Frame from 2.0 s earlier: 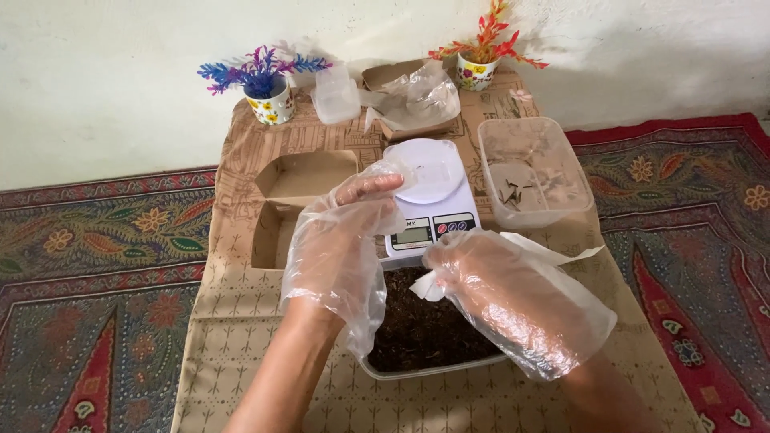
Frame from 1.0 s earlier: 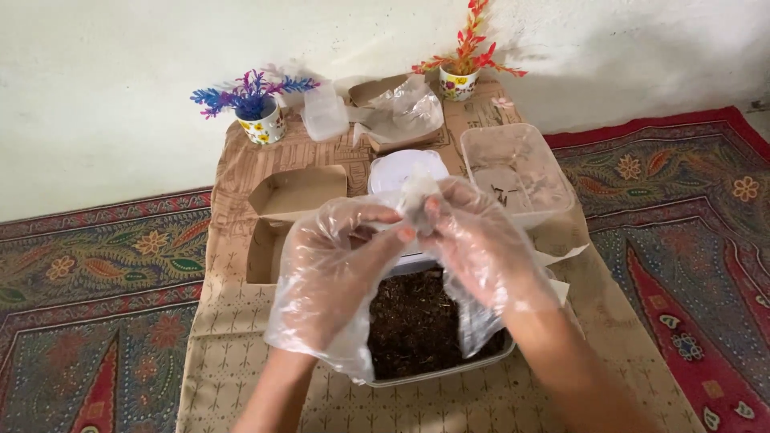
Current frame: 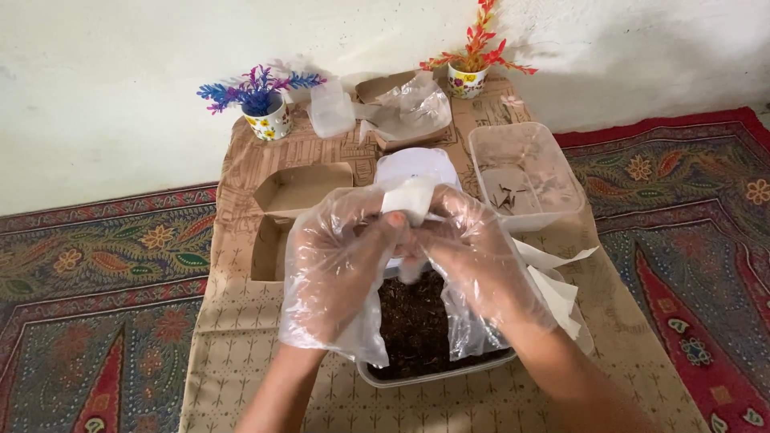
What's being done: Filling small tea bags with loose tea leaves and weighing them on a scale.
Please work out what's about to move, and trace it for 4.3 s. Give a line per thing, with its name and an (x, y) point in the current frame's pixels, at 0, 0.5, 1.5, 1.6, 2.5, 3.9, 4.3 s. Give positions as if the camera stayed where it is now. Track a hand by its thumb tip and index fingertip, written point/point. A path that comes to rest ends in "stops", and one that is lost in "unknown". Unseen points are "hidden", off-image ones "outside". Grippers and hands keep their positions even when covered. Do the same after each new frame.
small filled white tea bag: (409, 201) (421, 211) (439, 208) (429, 196) (428, 221) (396, 171) (396, 162)
left hand: (401, 222)/(403, 205) (398, 216)/(401, 191) (399, 233)/(377, 257) (379, 229)/(370, 228) (434, 239)/(435, 233) (411, 323)/(419, 322) (392, 308)/(390, 314)
right hand: (409, 239)/(397, 211) (398, 249)/(387, 205) (430, 218)/(425, 205) (434, 222)/(423, 199) (441, 220)/(439, 216) (395, 147)/(393, 153) (418, 162)/(409, 163)

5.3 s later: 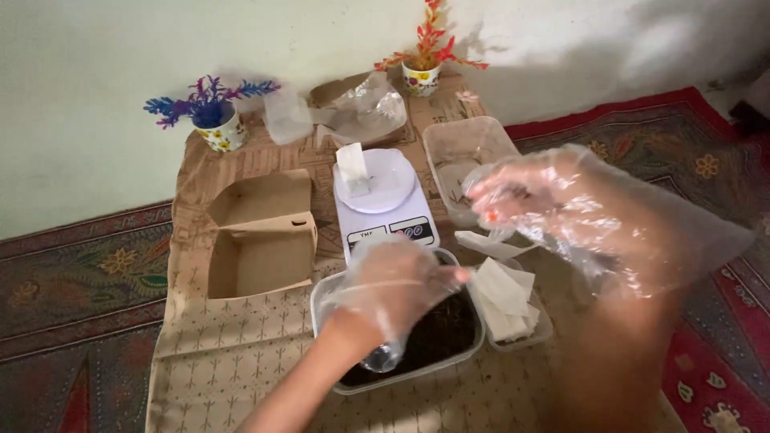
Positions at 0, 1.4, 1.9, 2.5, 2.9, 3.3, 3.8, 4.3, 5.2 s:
long empty white tea bag: (491, 245) hidden (468, 185) (289, 170) (335, 159) (294, 183) (325, 206) (344, 205) (344, 251)
left hand: (457, 271)/(424, 304) (558, 217)/(556, 241) (471, 198)/(443, 232) (298, 147)/(288, 182) (352, 168)/(340, 206) (300, 169)/(302, 182) (334, 184)/(337, 198) (309, 176)/(316, 155) (359, 192)/(348, 184)
right hand: (501, 213)/(469, 202) (523, 205)/(496, 183) (499, 165)/(489, 108) (382, 284)/(385, 291) (354, 209)/(338, 227) (392, 204)/(380, 170) (386, 212)/(391, 183) (367, 222)/(354, 198) (365, 230)/(370, 236)

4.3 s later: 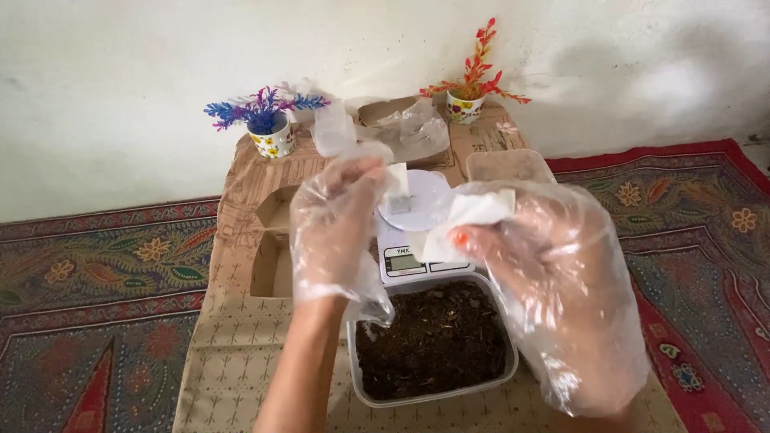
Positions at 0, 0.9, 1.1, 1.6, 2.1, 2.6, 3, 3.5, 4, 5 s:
long empty white tea bag: (467, 221) (433, 262) (393, 230) (415, 244) (433, 247) (432, 216) (445, 208) (445, 198) (442, 207) (430, 208)
left hand: (378, 189)/(386, 171) (435, 209)/(428, 202) (370, 177)/(353, 179) (376, 183)/(378, 178) (412, 193)/(408, 192) (413, 206)/(410, 174) (415, 210)/(418, 204) (442, 218)/(434, 184) (417, 206)/(423, 190) (418, 218)/(415, 205)
right hand: (445, 238)/(436, 215) (426, 245)/(431, 251) (434, 311)/(448, 322) (451, 233)/(421, 170) (446, 238)/(407, 235) (435, 226)/(444, 225) (447, 215)/(448, 210) (440, 217)/(454, 210) (447, 236)/(455, 198) (430, 247)/(431, 235)

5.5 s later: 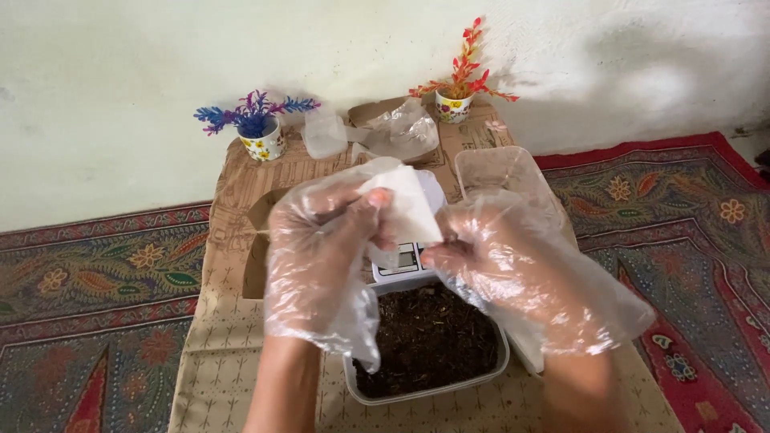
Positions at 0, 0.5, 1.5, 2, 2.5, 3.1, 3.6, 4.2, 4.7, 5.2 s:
long empty white tea bag: (407, 207) (419, 229) (428, 202) (435, 204) (431, 205) (433, 200) (428, 199) (431, 196) (432, 201) (436, 203)
left hand: (381, 202)/(378, 191) (420, 235)/(421, 221) (424, 224)/(424, 205) (426, 226)/(426, 208) (428, 227)/(422, 212) (436, 232)/(430, 210) (434, 218)/(426, 209) (436, 223)/(423, 214) (425, 213)/(423, 208) (441, 229)/(438, 211)
right hand: (426, 264)/(418, 253) (425, 238)/(434, 226) (426, 219)/(426, 207) (435, 213)/(432, 219) (435, 219)/(432, 219) (425, 222)/(434, 212) (428, 220)/(434, 213) (435, 217)/(432, 214) (442, 215)/(442, 210) (440, 218)/(438, 210)

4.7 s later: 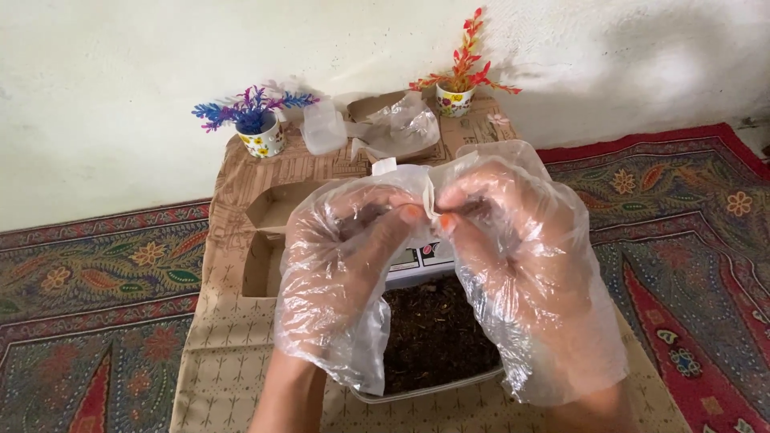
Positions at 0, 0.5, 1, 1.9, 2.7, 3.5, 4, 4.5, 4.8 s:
left hand: (423, 211)/(421, 205) (439, 227)/(435, 209) (434, 218)/(427, 214) (431, 222)/(423, 213) (435, 229)/(425, 217) (429, 219)/(421, 211) (427, 221)/(418, 217) (433, 219)/(426, 211) (437, 225)/(429, 211)
right hand: (440, 213)/(440, 208) (438, 217)/(436, 207) (441, 209)/(433, 214) (433, 222)/(433, 217) (429, 228)/(437, 215) (427, 224)/(430, 222) (439, 219)/(435, 224) (439, 218)/(439, 218) (446, 216)/(448, 222)

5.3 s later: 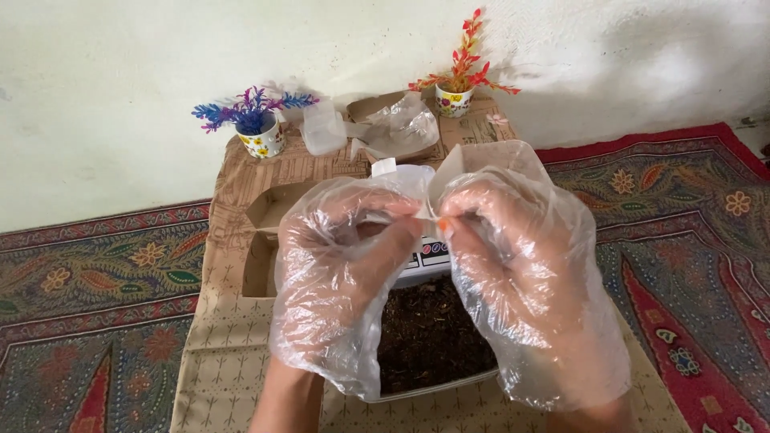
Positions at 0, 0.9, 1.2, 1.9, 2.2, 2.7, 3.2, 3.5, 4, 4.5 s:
long empty white tea bag: (433, 202) (433, 214) (433, 210) (436, 209) (437, 208) (451, 195) (445, 189) (444, 188) (449, 182) (453, 196)
left hand: (424, 220)/(417, 212) (425, 214)/(416, 211) (428, 217)/(421, 204) (426, 208)/(429, 197) (427, 208)/(431, 193) (440, 206)/(445, 188) (430, 206)/(434, 190) (437, 217)/(442, 189) (413, 210)/(427, 196) (408, 205)/(421, 189)
right hand: (448, 217)/(451, 221) (476, 206)/(472, 196) (452, 210)/(464, 203) (452, 200)/(462, 206) (452, 202)/(460, 199) (472, 196)/(461, 198) (443, 210)/(458, 211) (454, 201)/(452, 198) (454, 209)/(467, 170) (440, 213)/(438, 213)

